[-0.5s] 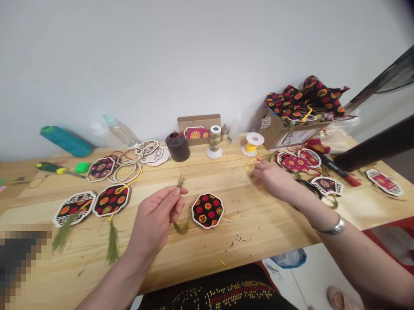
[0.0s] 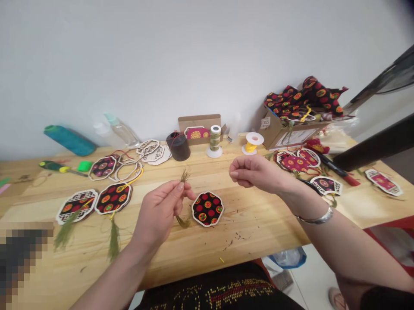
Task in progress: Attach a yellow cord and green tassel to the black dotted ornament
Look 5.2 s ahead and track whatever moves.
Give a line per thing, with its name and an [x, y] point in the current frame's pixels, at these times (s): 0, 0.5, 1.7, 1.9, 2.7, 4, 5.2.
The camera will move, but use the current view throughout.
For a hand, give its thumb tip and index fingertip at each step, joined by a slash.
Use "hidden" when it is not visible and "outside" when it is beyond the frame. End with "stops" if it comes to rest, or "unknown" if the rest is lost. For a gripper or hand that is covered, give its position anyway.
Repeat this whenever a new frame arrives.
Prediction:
green tassel thread bundle: [182, 200] [195, 185] [194, 189] [190, 186] [201, 182] [199, 177] [201, 182]
left hand: [185, 184]/[190, 186] [202, 170]/[202, 175] [195, 171]/[197, 179] [193, 168]/[194, 176] [205, 175]/[205, 185] [200, 175]/[201, 186] [203, 178]/[205, 189]
right hand: [231, 175]/[236, 178] [211, 176]/[207, 181] [218, 178]/[213, 179] [225, 176]/[222, 181] [210, 179]/[211, 182] [202, 174]/[202, 177] [201, 174]/[203, 178]

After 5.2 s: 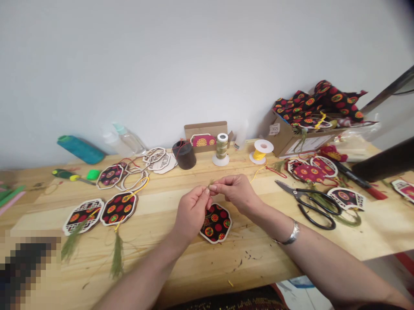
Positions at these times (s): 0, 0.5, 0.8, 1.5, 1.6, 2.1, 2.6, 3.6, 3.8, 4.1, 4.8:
green tassel thread bundle: [208, 194] [209, 191] [212, 192] [217, 188] [220, 184] [231, 174] [207, 187] [206, 186] [213, 186] [209, 184] [221, 181]
left hand: [211, 189]/[213, 201] [212, 191]/[215, 200] [214, 190]/[218, 198] [214, 192]/[221, 197] [210, 190]/[217, 194] [218, 192]/[224, 200] [216, 191]/[218, 195] [201, 186]/[206, 181] [209, 189]/[214, 184] [214, 191]/[216, 193] [203, 181]/[199, 180]
right hand: [209, 186]/[210, 190] [208, 188]/[208, 186] [211, 185]/[218, 192] [226, 168]/[232, 174] [232, 163]/[239, 169] [233, 162]/[240, 167] [210, 213]/[206, 222] [237, 163]/[240, 169] [234, 167]/[234, 172] [231, 170]/[232, 175] [219, 176]/[228, 179]

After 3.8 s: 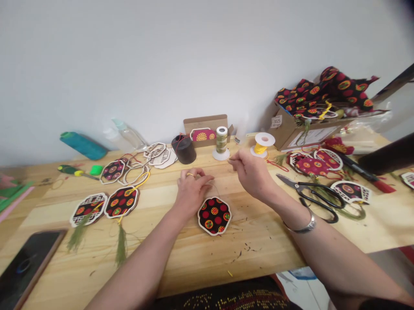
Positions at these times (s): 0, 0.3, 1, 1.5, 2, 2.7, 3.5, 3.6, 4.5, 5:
green tassel thread bundle: [212, 180] [209, 178] [220, 175] [214, 180] [214, 178] [215, 182] [214, 180] [214, 180] [213, 183] [219, 181]
left hand: [209, 183]/[213, 178] [214, 185]/[216, 188] [202, 175]/[198, 174] [209, 179]/[208, 176] [202, 175]/[201, 172] [210, 182]/[214, 178] [211, 182]/[213, 175] [211, 182]/[213, 174] [213, 184]/[214, 173] [208, 180]/[213, 173]
right hand: [233, 160]/[233, 165] [230, 163]/[232, 168] [218, 169]/[227, 173] [214, 173]/[222, 178] [212, 174]/[222, 180] [213, 173]/[221, 182] [213, 172]/[220, 182] [213, 172]/[220, 182] [210, 176]/[216, 185] [215, 175]/[217, 177]

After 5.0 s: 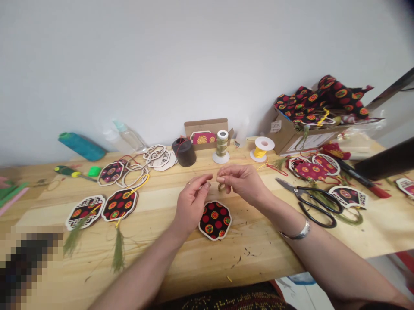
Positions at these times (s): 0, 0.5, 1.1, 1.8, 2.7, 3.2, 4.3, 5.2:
green tassel thread bundle: [220, 185] [215, 184] [218, 186] [208, 185] [207, 203] [205, 199] [213, 191] [214, 189]
left hand: [209, 184]/[213, 176] [211, 188]/[220, 177] [212, 186]/[219, 182] [215, 188]/[208, 199] [213, 185]/[212, 192] [212, 184]/[214, 192] [217, 190]/[220, 198] [217, 189]/[221, 197]
right hand: [216, 178]/[218, 181] [214, 183]/[214, 183] [222, 171]/[225, 179] [211, 202]/[205, 211] [211, 232]/[206, 245] [218, 175]/[224, 187] [221, 175]/[221, 181] [221, 172]/[221, 177]

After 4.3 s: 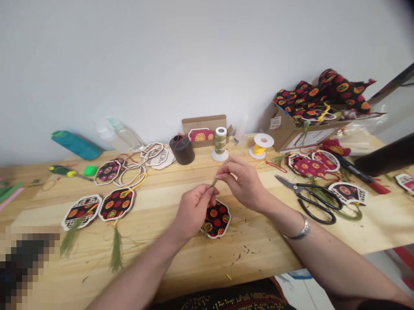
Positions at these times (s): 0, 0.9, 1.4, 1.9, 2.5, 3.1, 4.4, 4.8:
black-handled scissors: [305, 194] [305, 194] [305, 194] [305, 194] [305, 194] [301, 192] [238, 202] [238, 200]
green tassel thread bundle: [212, 189] [212, 187] [207, 189] [209, 189] [207, 188] [195, 201] [204, 193] [204, 193]
left hand: [215, 188]/[218, 197] [216, 187]/[219, 195] [212, 185]/[212, 196] [216, 186]/[218, 193] [216, 186]/[216, 189] [203, 185]/[207, 189] [203, 195]/[208, 197] [204, 195]/[209, 198]
right hand: [219, 172]/[219, 179] [220, 170]/[219, 175] [211, 184]/[209, 190] [210, 182]/[218, 189] [209, 180]/[216, 187] [313, 197]/[304, 195] [235, 188]/[233, 216] [230, 193]/[234, 213]

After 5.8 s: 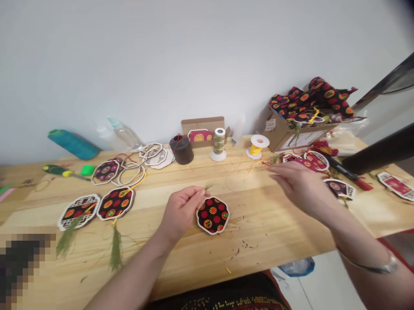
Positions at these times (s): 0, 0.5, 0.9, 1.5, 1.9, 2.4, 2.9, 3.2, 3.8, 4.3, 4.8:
green tassel thread bundle: [204, 191] [208, 199] [211, 197] [216, 187] [217, 188] [216, 194] [217, 190] [216, 190] [215, 188] [208, 189] [203, 197]
left hand: [206, 191]/[210, 196] [211, 197]/[211, 210] [214, 194]/[216, 210] [212, 194]/[217, 202] [213, 198]/[218, 206] [205, 190]/[211, 182] [216, 198]/[219, 205] [214, 195]/[220, 200] [211, 197]/[213, 203] [207, 195]/[210, 192] [201, 185]/[204, 182]
right hand: [275, 174]/[266, 172] [213, 198]/[201, 192] [217, 194]/[215, 199] [225, 175]/[224, 181] [227, 176]/[225, 181] [226, 189]/[220, 195] [226, 181]/[224, 186] [225, 179]/[223, 185] [224, 179]/[223, 184] [210, 190]/[210, 194] [209, 192]/[209, 198]

